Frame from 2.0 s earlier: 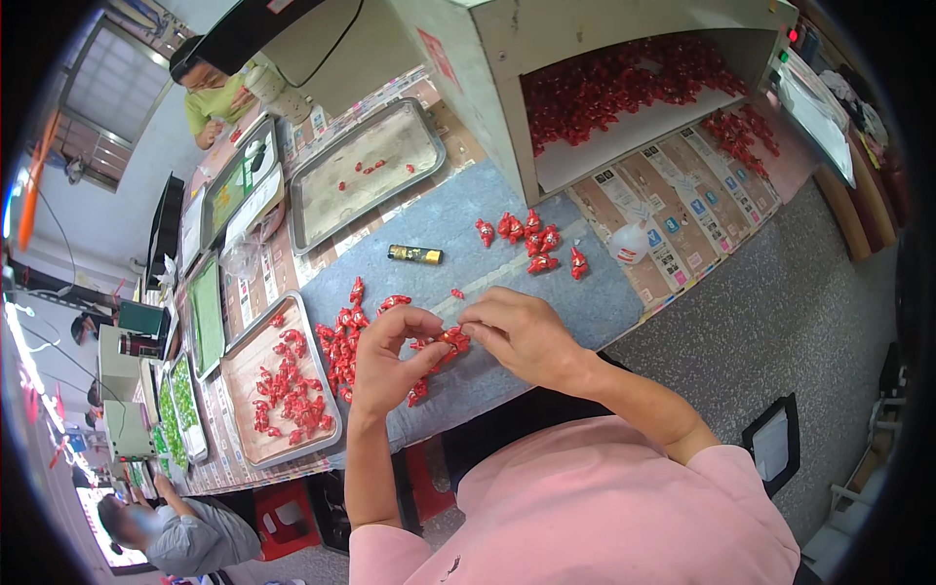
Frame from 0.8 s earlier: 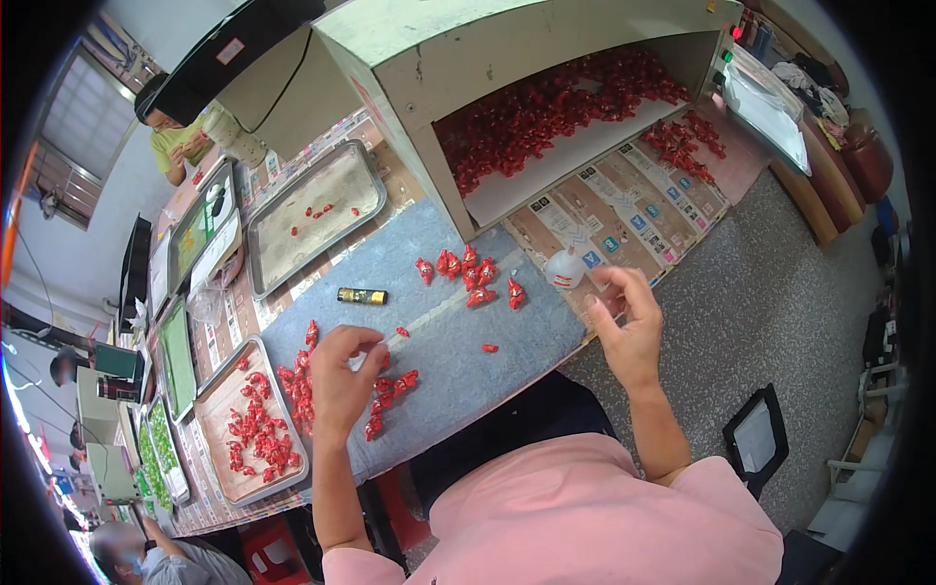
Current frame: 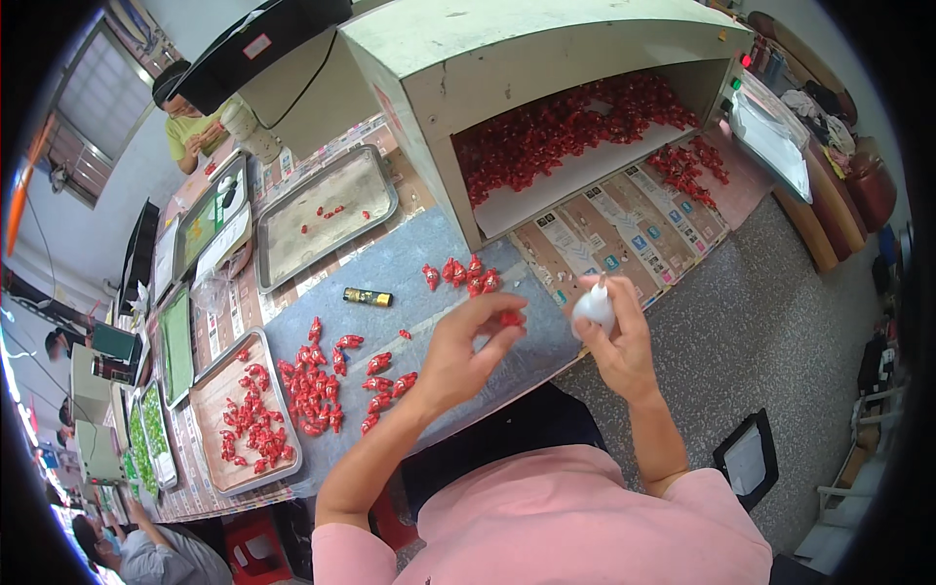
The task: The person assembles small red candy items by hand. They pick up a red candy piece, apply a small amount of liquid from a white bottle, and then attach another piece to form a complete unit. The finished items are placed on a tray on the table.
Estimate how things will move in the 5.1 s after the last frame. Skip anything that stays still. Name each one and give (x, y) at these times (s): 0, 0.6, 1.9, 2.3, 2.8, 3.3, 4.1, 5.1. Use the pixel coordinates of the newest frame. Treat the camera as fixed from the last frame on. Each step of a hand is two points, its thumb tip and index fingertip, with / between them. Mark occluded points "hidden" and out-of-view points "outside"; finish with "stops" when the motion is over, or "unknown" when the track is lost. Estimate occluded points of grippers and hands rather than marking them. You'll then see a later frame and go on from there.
white glue bottle: (592, 310) (558, 398) (555, 406) (556, 406) (558, 407) (585, 303) (578, 286) (578, 286)
red candy-shaped figure: (510, 317) (477, 388) (483, 394) (484, 394) (485, 394) (475, 398) (459, 402) (484, 412)
small red cap piece: (492, 353) (492, 353) (492, 353) (492, 353) (492, 353) (492, 353) (491, 353) (493, 411)
left hand: (517, 330)/(519, 315) (484, 401)/(480, 378) (490, 406)/(484, 385) (490, 407)/(484, 386) (490, 408)/(486, 386) (481, 413)/(477, 389) (455, 413)/(456, 391) (478, 421)/(473, 400)
right hand: (577, 322)/(588, 282) (531, 420)/(553, 385) (530, 426)/(548, 389) (531, 425)/(549, 388) (536, 427)/(553, 391) (574, 313)/(590, 287) (501, 358)/(501, 344) (505, 421)/(507, 406)

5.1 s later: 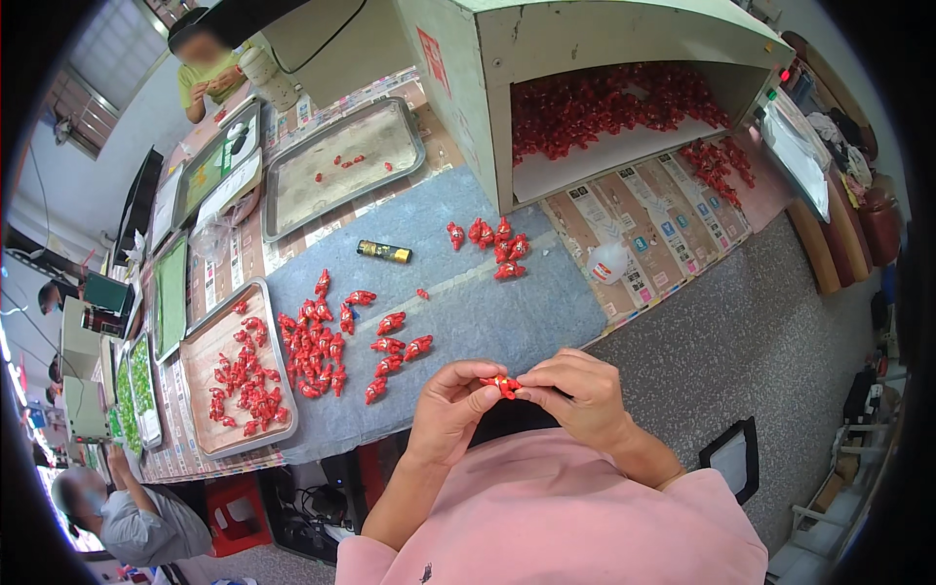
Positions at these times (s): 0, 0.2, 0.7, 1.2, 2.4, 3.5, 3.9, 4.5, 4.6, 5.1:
red candy-shaped figure: (502, 385) (504, 387) (506, 399) (505, 395) (511, 394) (387, 323) (387, 326) stops
small red cap piece: (513, 385) (515, 387) (515, 404) (514, 401) (517, 396) hidden hidden hidden hidden hidden
red candy-shaped figure: (509, 271) (509, 271) (509, 271) (509, 271) (509, 271) (509, 271) (509, 271) (507, 302) (489, 324) (454, 366)
left hand: (494, 394)/(490, 372) (499, 395)/(493, 375) (497, 400)/(497, 385) (498, 407)/(490, 389) (505, 406)/(498, 390) (390, 336)/(383, 321) (450, 303)/(450, 282) (506, 314)/(505, 300) (493, 334)/(490, 317) (446, 369)/(452, 352)
right hand: (522, 396)/(527, 380) (524, 396)/(528, 383) (523, 408)/(528, 398) (523, 410)/(527, 390) (524, 398)/(526, 389) (533, 378)/(528, 368) (545, 373)/(541, 363) (568, 356)/(567, 345) (581, 342)/(586, 324) (595, 281)/(606, 245)

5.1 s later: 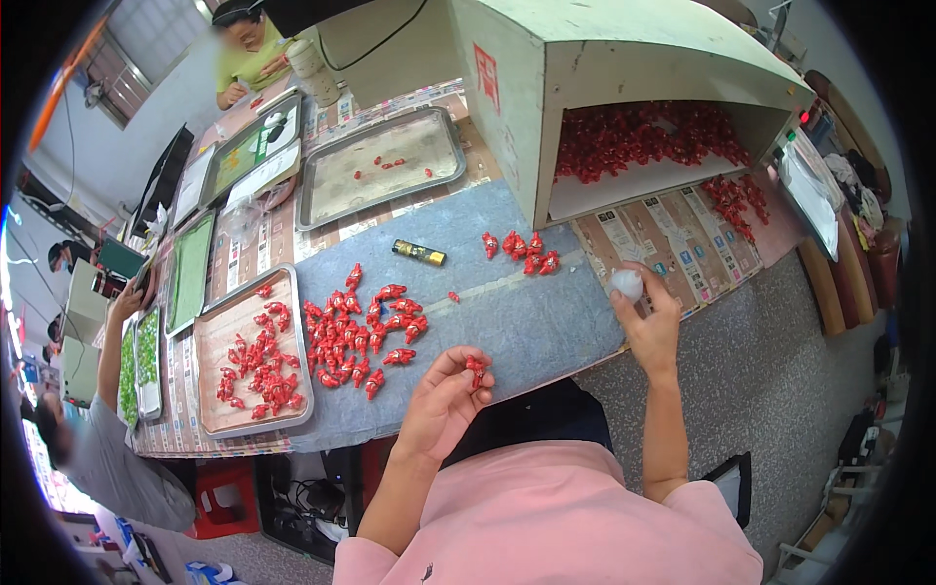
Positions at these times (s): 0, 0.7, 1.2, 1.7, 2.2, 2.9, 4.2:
white glue bottle: (627, 285) (586, 383) (585, 384) (585, 391) (586, 392) (586, 392) (642, 284)
red candy-shaped figure: (477, 369) (502, 367) (508, 370) (508, 371) (509, 372) hidden (488, 376)
left hand: (469, 371)/(476, 355) (497, 372)/(504, 355) (502, 376)/(508, 358) stops
right hand: (614, 301)/(627, 268) (560, 400)/(586, 368) stops

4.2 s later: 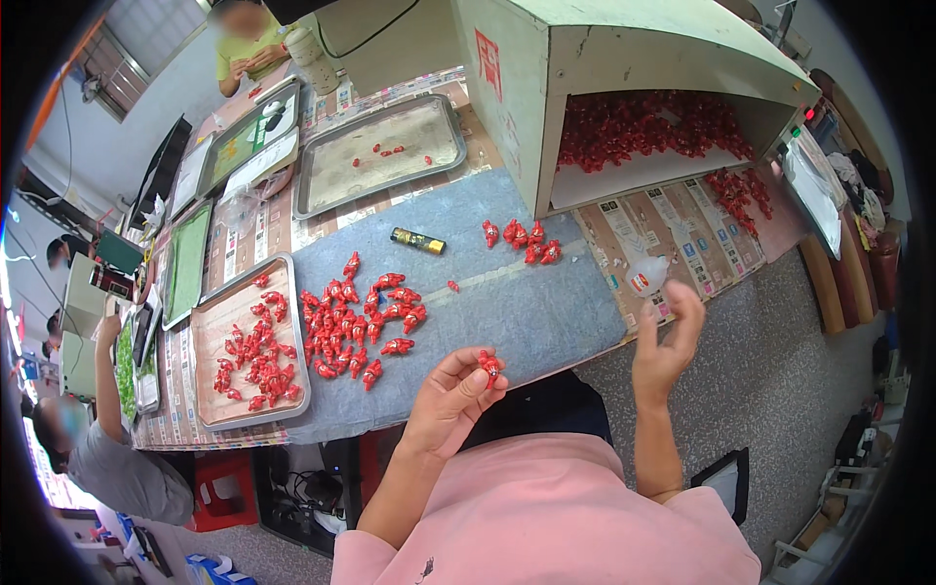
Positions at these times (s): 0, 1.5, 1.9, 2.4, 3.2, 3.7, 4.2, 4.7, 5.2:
red candy-shaped figure: (488, 366) (446, 379) (464, 381) (495, 386) (511, 391) (516, 381) (519, 390) (515, 386) (508, 380)
small red cap piece: (453, 285) hidden (484, 369) (505, 381) (516, 388) (523, 375) stops
left hand: (480, 373)/(487, 353) (441, 391)/(441, 368) (458, 395)/(457, 371) (493, 400)/(484, 377) (505, 398)/(507, 389) (506, 389)/(514, 370) (504, 391)/(514, 381) (501, 390)/(512, 372) (507, 390)/(511, 368)
right hand: (646, 304)/(667, 286) (462, 295)/(457, 284) (496, 373)/(488, 362) (513, 387)/(511, 376) (524, 389)/(521, 387) (541, 378)/(534, 365) (537, 384)/(533, 375) stops

